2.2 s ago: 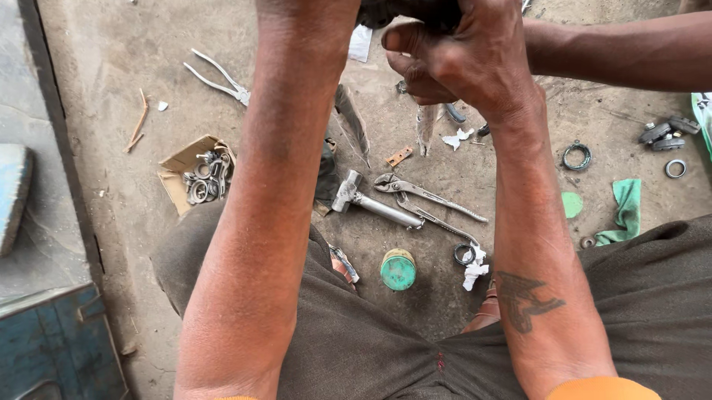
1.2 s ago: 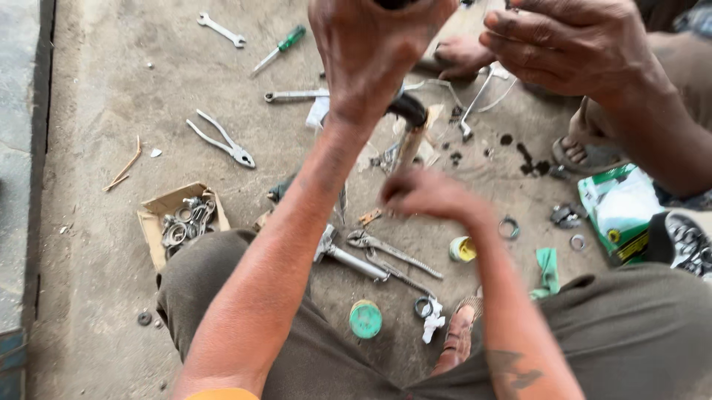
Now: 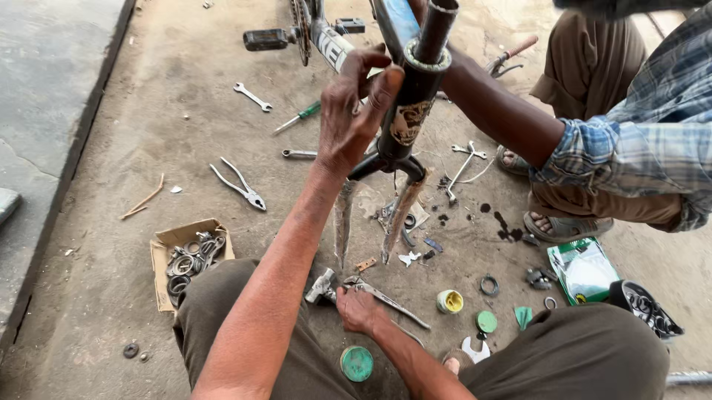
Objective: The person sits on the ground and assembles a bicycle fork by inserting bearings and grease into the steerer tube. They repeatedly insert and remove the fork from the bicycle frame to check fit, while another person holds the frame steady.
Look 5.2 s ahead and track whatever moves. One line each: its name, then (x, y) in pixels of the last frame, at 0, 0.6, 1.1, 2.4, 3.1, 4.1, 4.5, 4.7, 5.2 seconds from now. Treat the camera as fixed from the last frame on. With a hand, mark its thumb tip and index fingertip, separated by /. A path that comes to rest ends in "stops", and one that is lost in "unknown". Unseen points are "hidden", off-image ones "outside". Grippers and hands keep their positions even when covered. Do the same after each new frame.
bicycle fork with wrapped blades: (384, 172) (382, 168) (384, 166) (385, 165) (385, 165) (370, 171) (375, 168) (377, 165) (391, 159)
black and blue bicycle frame: (384, 67) (385, 81) (386, 85) (381, 90) (382, 92) (374, 106) (383, 102) (386, 100) (392, 88)
steel hammer: (332, 293) (345, 283) (360, 295) (371, 319) (378, 318) stops
left hand: (400, 81)/(383, 59) (422, 135)/(406, 78) (419, 129)/(404, 74) (395, 170)/(384, 126) (398, 170)/(384, 126) (382, 168)/(377, 131) (391, 157)/(382, 120) (398, 156)/(383, 121) (419, 146)/(390, 121)
right hand: (343, 313)/(344, 291) (362, 294)/(361, 290) (385, 304)/(382, 301) (387, 330)/(386, 326) (399, 209)/(414, 193) (383, 194)/(389, 200) (388, 195)/(396, 184) (391, 198)/(401, 191) (394, 200)/(409, 186)

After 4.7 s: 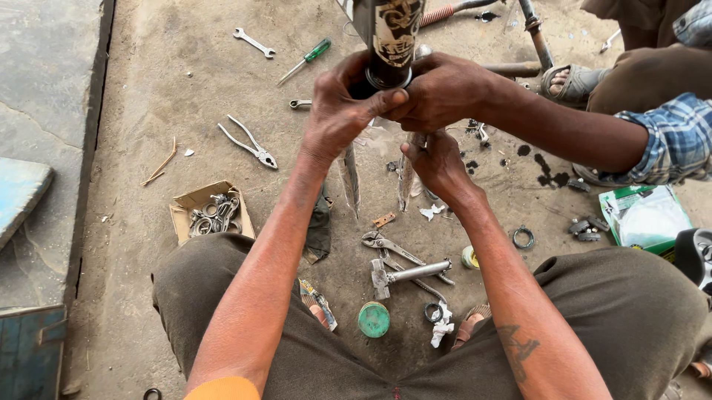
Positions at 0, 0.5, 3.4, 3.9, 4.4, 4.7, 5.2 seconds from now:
bicycle fork with wrapped blades: (384, 111) (399, 103) hidden hidden (344, 143) (343, 138) (340, 137)
black and blue bicycle frame: (384, 28) (391, 10) hidden hidden hidden (429, 53) (395, 13)
dark metal headset ring: (433, 312) (433, 312) (406, 259) (402, 256) (400, 270) (399, 279) (399, 279)
left hand: (401, 100)/(384, 56) (428, 84)/(392, 54) unknown
right hand: (405, 148)/(418, 139) (407, 150)/(426, 133) (430, 267)/(420, 266) (419, 265)/(417, 266) (433, 165)/(426, 154) (404, 167)/(410, 145) (406, 177)/(408, 151)

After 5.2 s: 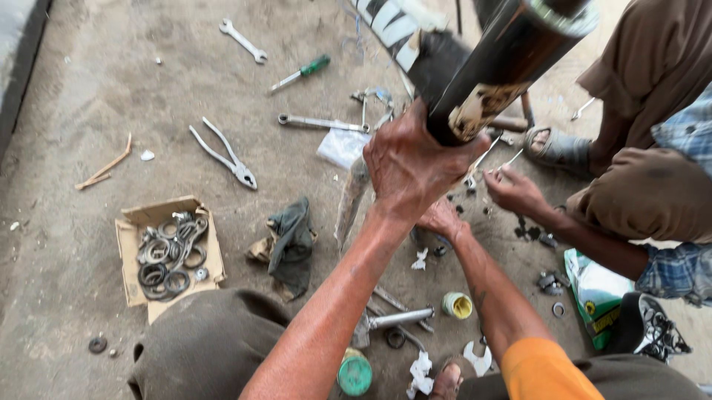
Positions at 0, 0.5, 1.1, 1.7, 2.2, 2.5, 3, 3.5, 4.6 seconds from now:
bicycle fork with wrapped blades: (358, 183) (363, 175) (366, 172) stops
black and blue bicycle frame: (445, 67) (437, 54) (434, 39) (435, 36) (434, 39) stops
dark metal headset ring: hidden (430, 211) (673, 15) outside outside outside outside outside outside
left hand: (487, 135)/(444, 110) (477, 139)/(438, 121) (478, 137)/(441, 117) (482, 137)/(443, 114) (480, 139)/(442, 120) (478, 139)/(444, 117) (475, 140)/(441, 118) (480, 138)/(441, 123) (481, 137)/(441, 124)
right hand: (396, 215)/(398, 187) (423, 209)/(431, 205) (660, 62)/(682, 22) outside outside outside outside outside outside

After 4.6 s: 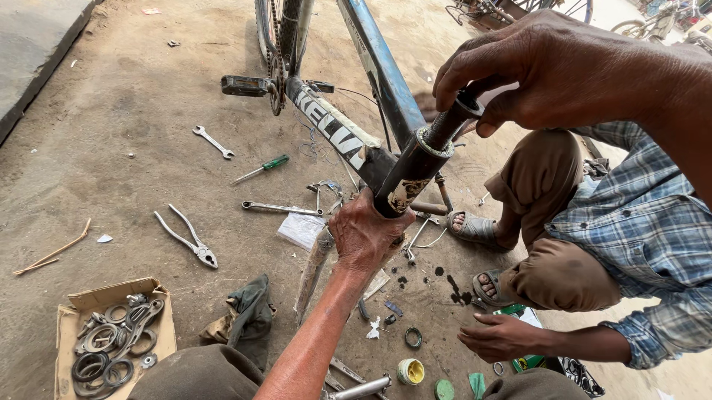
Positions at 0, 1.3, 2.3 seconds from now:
right hand: (478, 130)/(437, 108) (481, 133)/(439, 89) (457, 110)/(464, 100)

